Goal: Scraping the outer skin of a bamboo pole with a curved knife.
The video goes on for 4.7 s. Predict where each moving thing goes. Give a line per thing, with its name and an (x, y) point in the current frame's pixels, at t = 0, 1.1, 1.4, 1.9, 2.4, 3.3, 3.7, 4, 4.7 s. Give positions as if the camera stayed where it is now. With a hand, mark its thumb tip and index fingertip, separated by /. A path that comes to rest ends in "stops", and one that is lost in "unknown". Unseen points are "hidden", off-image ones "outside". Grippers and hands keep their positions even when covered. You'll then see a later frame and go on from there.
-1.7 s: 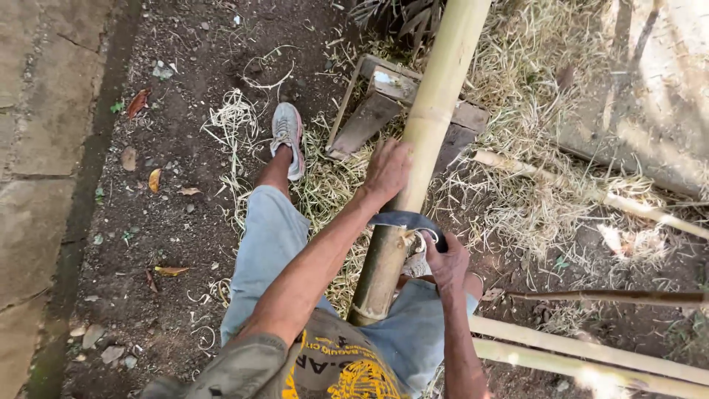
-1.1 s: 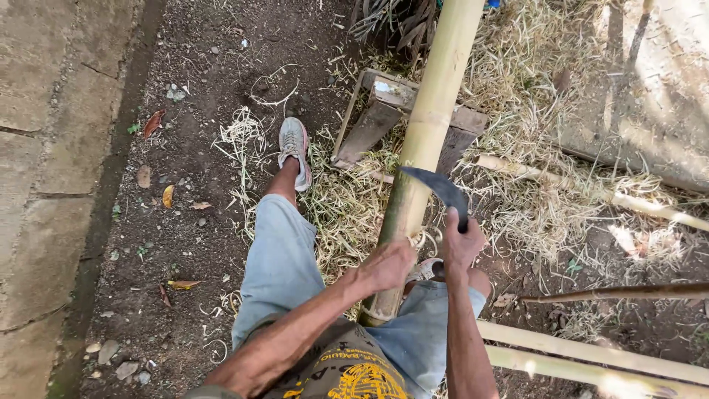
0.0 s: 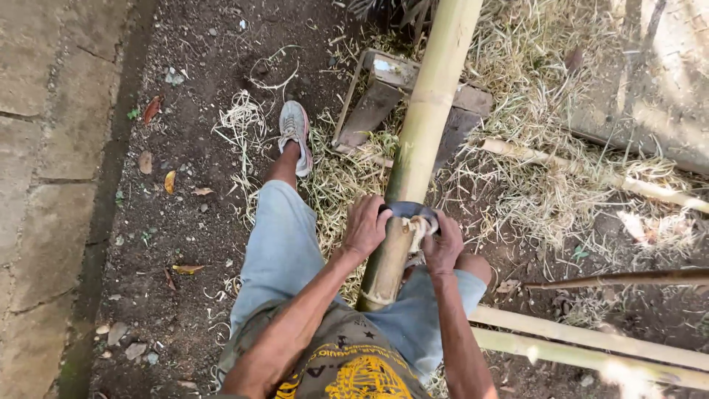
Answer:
curved knife: (414, 209) (412, 205) (419, 175) (408, 189) (412, 182) (397, 213) (420, 140) (420, 125) (407, 164)
left hand: (389, 211)/(384, 209) (385, 202)/(378, 208) (389, 175)/(383, 181) (379, 192)/(374, 199) (380, 183)/(371, 188) (367, 217)/(358, 220) (389, 143)/(385, 149) (390, 129)/(384, 137) (375, 165)/(369, 173)
right hand: (426, 224)/(437, 211) (423, 217)/(436, 212) (428, 186)/(445, 199) (423, 203)/(433, 206) (433, 202)/(443, 203) (419, 227)/(429, 232) (445, 152)/(457, 170) (448, 136)/(459, 155) (434, 180)/(447, 199)

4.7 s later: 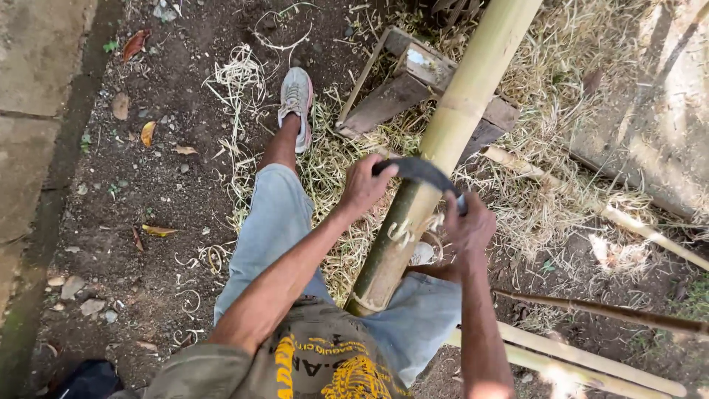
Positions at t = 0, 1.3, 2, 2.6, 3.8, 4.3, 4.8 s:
curved knife: (425, 172) (443, 133) (404, 212) (424, 164) (405, 204) (435, 186) (447, 145)
thick bamboo pole: (453, 123) (453, 123) (453, 123) (453, 123) (460, 107) (455, 120) (455, 120)
left hand: (392, 169)/(384, 176) (410, 135)/(401, 141) (375, 212)/(366, 217) (393, 164)/(388, 169) (407, 286)/(371, 256) (407, 196)/(405, 172) (413, 143)/(410, 137)
right hand: (449, 193)/(458, 214) (467, 147)/(475, 162) (429, 226)/(441, 236) (446, 185)/(461, 202) (433, 232)/(439, 224) (447, 201)/(451, 201) (463, 165)/(466, 170)

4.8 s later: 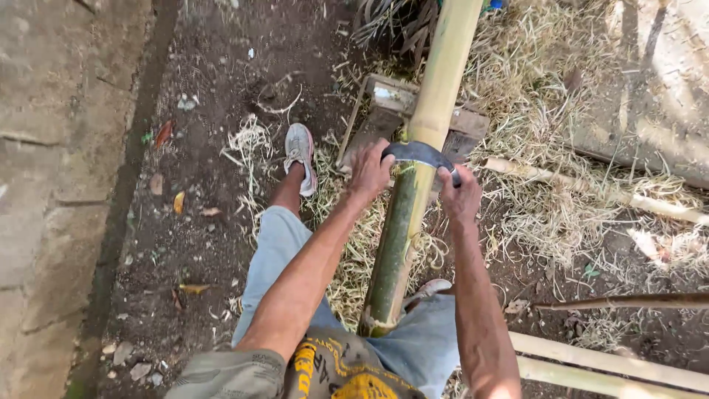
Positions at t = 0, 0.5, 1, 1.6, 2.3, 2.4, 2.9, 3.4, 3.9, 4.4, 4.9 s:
curved knife: (424, 153) (404, 228) (428, 128) (401, 229) (424, 125) (420, 137) (400, 225) (424, 133) (392, 225) (417, 154) (403, 187)
left hand: (392, 156)/(389, 152) (373, 231)/(369, 223) (395, 130)/(395, 131) (375, 229)/(372, 218) (391, 132)/(390, 134) (388, 140)/(388, 142) (369, 230)/(366, 223) (389, 141)/(388, 142) (366, 227)/(365, 229) (382, 164)/(382, 165) (373, 188)/(374, 191)
right hand: (443, 169)/(449, 173) (430, 243)/(436, 235) (451, 146)/(458, 160) (431, 239)/(437, 235) (448, 143)/(457, 146) (444, 153)/(456, 156) (430, 243)/(433, 234) (452, 148)/(459, 154) (429, 240)/(432, 239) (440, 167)/(455, 171) (430, 203)/(442, 203)

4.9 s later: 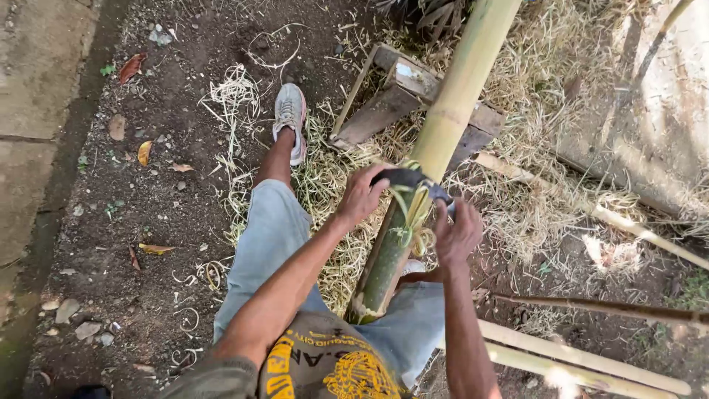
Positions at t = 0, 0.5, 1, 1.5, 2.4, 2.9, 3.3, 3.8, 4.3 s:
curved knife: (415, 181) (412, 194) (439, 124) (396, 225) (416, 170) (400, 197) (436, 122) (391, 223) (429, 145)
left hand: (384, 177)/(384, 181) (380, 195)/(382, 193) (405, 130)/(402, 129) (368, 227)/(362, 231) (386, 172)/(387, 171) (367, 206)/(367, 201) (402, 131)/(402, 130) (361, 226)/(357, 228) (393, 154)/(391, 156)
right hand: (441, 201)/(450, 202) (436, 211)/(442, 214) (464, 143)/(476, 148) (428, 239)/(434, 238) (443, 186)/(455, 194) (435, 222)/(441, 209) (464, 129)/(477, 132) (419, 240)/(429, 237) (453, 156)/(467, 170)

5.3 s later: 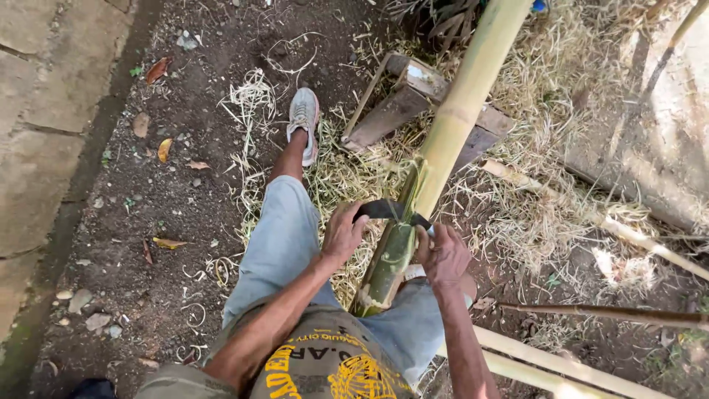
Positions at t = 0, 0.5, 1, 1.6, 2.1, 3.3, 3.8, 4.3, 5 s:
curved knife: (395, 211) (394, 199) (412, 192) (448, 139) (414, 221) (417, 208) (445, 141) (406, 222) (439, 149)
thick bamboo pole: (449, 129) (457, 115) (455, 125) stops
left hand: (368, 220)/(363, 208) (403, 264)/(406, 243) (404, 256)/(383, 219) (412, 139)/(413, 139) (382, 228)/(379, 228) (387, 211)/(382, 215) (413, 141)/(407, 144) (377, 226)/(374, 228) (406, 152)/(403, 154)
right hand: (419, 226)/(431, 235) (425, 217)/(433, 214) (445, 214)/(451, 207) (468, 157)/(468, 165) (435, 235)/(436, 232) (439, 221)/(441, 218) (466, 157)/(471, 166) (428, 240)/(438, 239) (461, 170)/(476, 170)

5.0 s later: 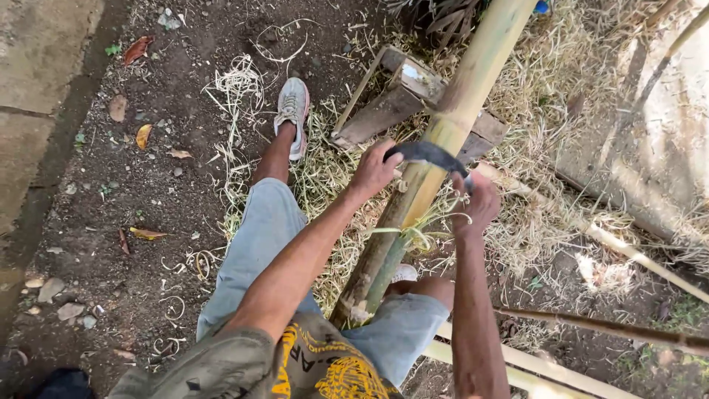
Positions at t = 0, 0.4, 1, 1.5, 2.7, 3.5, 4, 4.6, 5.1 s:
curved knife: (432, 153) (392, 227) (438, 146) (394, 222) (394, 223) (396, 208) (408, 191) stops
left hand: (398, 155)/(394, 157) (360, 227)/(355, 228) (404, 147)/(397, 150) (363, 219)/(360, 222) (363, 229)/(359, 230) (368, 205)/(368, 209) (376, 195)/(373, 200) (371, 198)/(373, 201) (372, 200)/(368, 206)
right hand: (454, 177)/(469, 178) (414, 250)/(428, 241) (464, 162)/(476, 169) (421, 238)/(426, 238) (422, 243)/(431, 241) (430, 224)/(443, 221) (437, 208)/(452, 214) (437, 214)/(448, 218) (441, 212)/(451, 213)

